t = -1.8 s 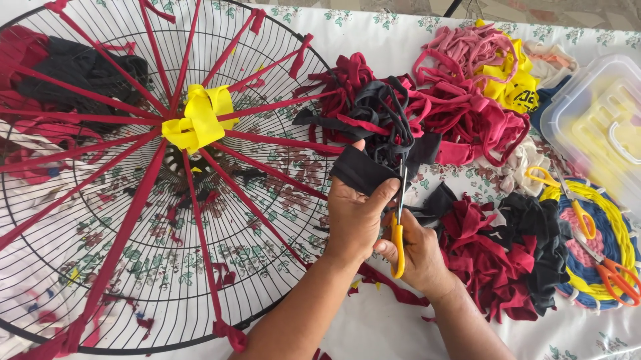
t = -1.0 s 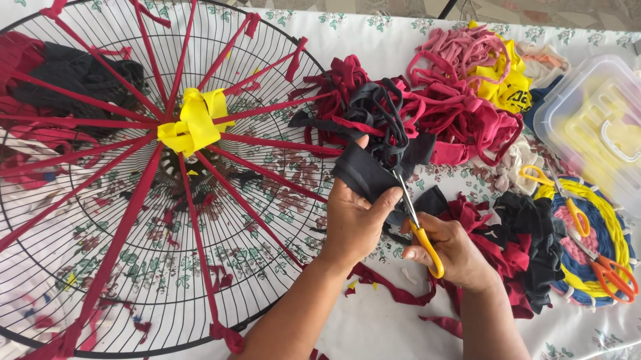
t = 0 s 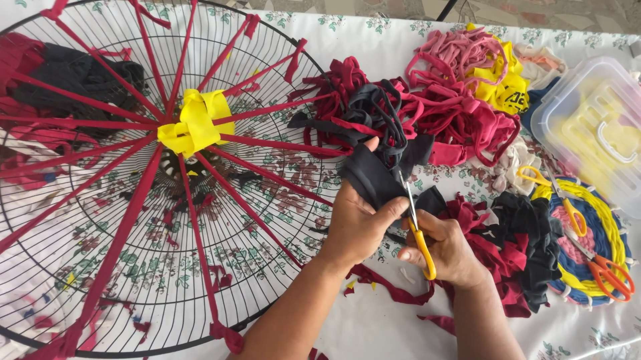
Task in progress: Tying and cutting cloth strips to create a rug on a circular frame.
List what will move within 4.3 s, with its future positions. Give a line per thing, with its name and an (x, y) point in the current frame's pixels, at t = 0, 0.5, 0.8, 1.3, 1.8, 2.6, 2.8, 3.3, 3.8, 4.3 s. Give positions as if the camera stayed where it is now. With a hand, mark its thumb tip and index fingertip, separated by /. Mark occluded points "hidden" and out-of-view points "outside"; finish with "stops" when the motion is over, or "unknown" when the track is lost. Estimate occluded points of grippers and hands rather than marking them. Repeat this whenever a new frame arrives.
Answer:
yellow-handled scissors: (416, 226) (415, 225) (417, 226) (421, 221) (409, 224) (441, 194) (453, 191) (459, 201) (441, 196) (443, 192)
black cloth strip: (373, 177) (369, 179) (369, 179) (371, 183) (372, 183) (369, 203) (383, 210) (411, 221) (408, 219) (403, 216)
left hand: (413, 197)/(387, 154) (411, 196)/(388, 168) (409, 198)/(385, 173) (412, 197)/(388, 176) (405, 206)/(378, 151) (403, 209)/(373, 178) (448, 260)/(419, 273) (415, 227)/(410, 221) (409, 210)/(421, 200) (415, 214)/(414, 184)
right hand: (400, 254)/(400, 230) (403, 252)/(404, 235) (407, 252)/(408, 237) (410, 248)/(398, 228) (397, 258)/(397, 243) (408, 211)/(415, 192) (423, 208)/(433, 184) (424, 226)/(436, 181) (414, 218)/(422, 187) (418, 208)/(423, 186)

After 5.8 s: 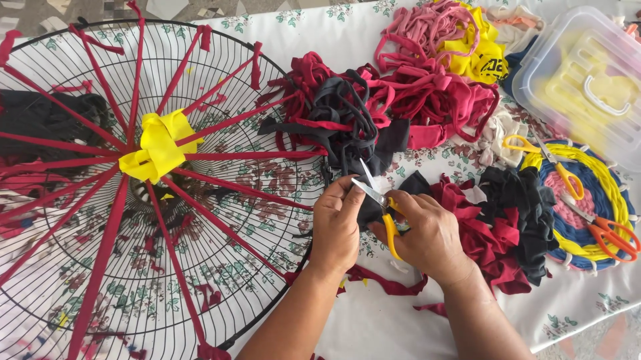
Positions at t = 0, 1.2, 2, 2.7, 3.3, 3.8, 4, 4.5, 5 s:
yellow-handled scissors: (385, 210) (380, 210) (376, 203) (419, 180) (441, 176) (432, 174) (415, 177) (495, 165) (451, 182)
black cloth strip: (368, 206) (362, 208) (364, 200) (380, 190) (377, 200) (378, 226) (380, 227) (379, 199) (395, 219)
left hand: (360, 184)/(366, 185) (356, 179)/(357, 185) (357, 187)/(360, 187) (385, 188)/(380, 185) (357, 178)/(369, 188) (326, 174)/(340, 182) (326, 176)/(339, 181) (315, 206)/(319, 235) (416, 203)/(405, 196)
right hand: (378, 225)/(387, 194) (365, 228)/(379, 189) (359, 223)/(376, 189) (384, 201)/(390, 171) (404, 187)/(413, 158) (413, 187)/(430, 177) (409, 198)/(422, 179) (455, 167)/(472, 161) (410, 216)/(422, 187)

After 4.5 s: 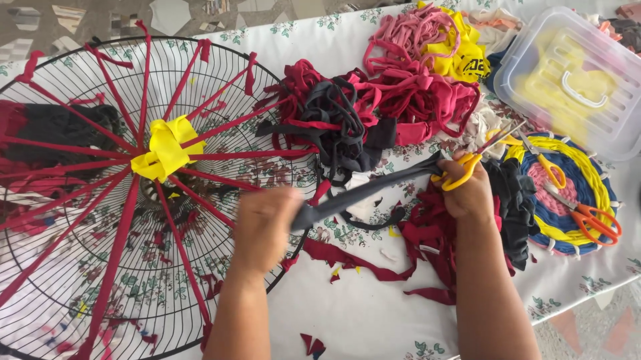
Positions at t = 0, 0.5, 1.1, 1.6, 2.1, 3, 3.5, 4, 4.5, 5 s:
yellow-handled scissors: (475, 158) (429, 173) (425, 175) (374, 208) (367, 204) (368, 206) (375, 211) (377, 212) stops
black cloth strip: (363, 190) (378, 208) (378, 203) (352, 186) (345, 185) (333, 188) (339, 189) stops
left hand: (297, 192)/(302, 219) (393, 191)/(386, 187) (387, 198)/(381, 196) (362, 176)/(348, 163) (354, 174)/(335, 160) (341, 170)/(319, 151) (351, 182)/(330, 158) (353, 182)/(335, 165) (350, 180)/(331, 165) (352, 181)/(329, 165)
right hand: (438, 161)/(454, 155) (393, 206)/(403, 179) (392, 205)/(403, 179) (351, 239)/(360, 211) (345, 230)/(359, 218) (351, 233)/(363, 216) (359, 236)/(369, 220) (364, 247)/(375, 226) (369, 236)/(375, 222) (368, 242)/(378, 224)

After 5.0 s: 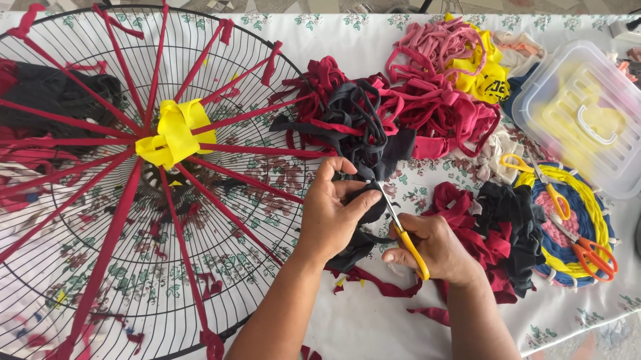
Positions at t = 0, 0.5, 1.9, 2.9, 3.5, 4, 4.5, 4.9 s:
yellow-handled scissors: (401, 229) (422, 214) (388, 225) stops
black cloth strip: (368, 202) (371, 198) (352, 175) (351, 172) (354, 171) (345, 170) stops
left hand: (378, 195)/(354, 174) (419, 199)/(430, 198) (382, 187)/(360, 158) (380, 184)/(356, 150) (385, 190)/(359, 149) (374, 184)/(349, 146) (373, 184)/(355, 149) (376, 185)/(356, 149)
right hand: (385, 259)/(393, 240) (394, 230)/(407, 228) (366, 245)/(374, 235) (363, 242)/(369, 230) (366, 245)/(373, 231) (363, 240)/(376, 227) (370, 243)/(381, 231) (364, 251)/(373, 229)

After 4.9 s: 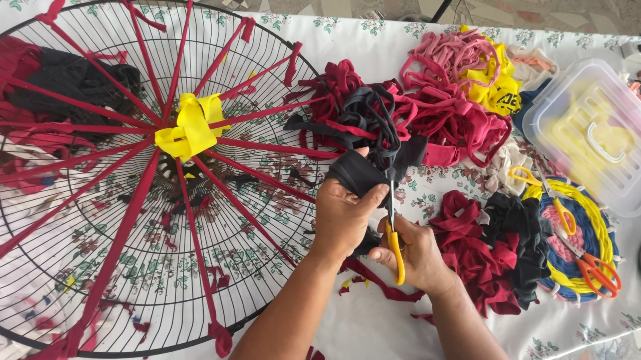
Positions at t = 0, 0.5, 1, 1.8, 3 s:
yellow-handled scissors: (393, 227) (392, 225) (401, 225) (404, 225) (421, 227)
black cloth strip: (358, 175) (356, 174) (360, 176) (364, 179) (373, 195)
left hand: (386, 189)/(369, 153) (385, 188)/(365, 152) (390, 194)/(372, 151) (393, 200)/(375, 151) (405, 200)/(383, 172)
right hand: (371, 255)/(380, 234) (368, 245)/(384, 233) (382, 251)/(395, 239) (386, 252)/(399, 240) (389, 236)/(402, 205)

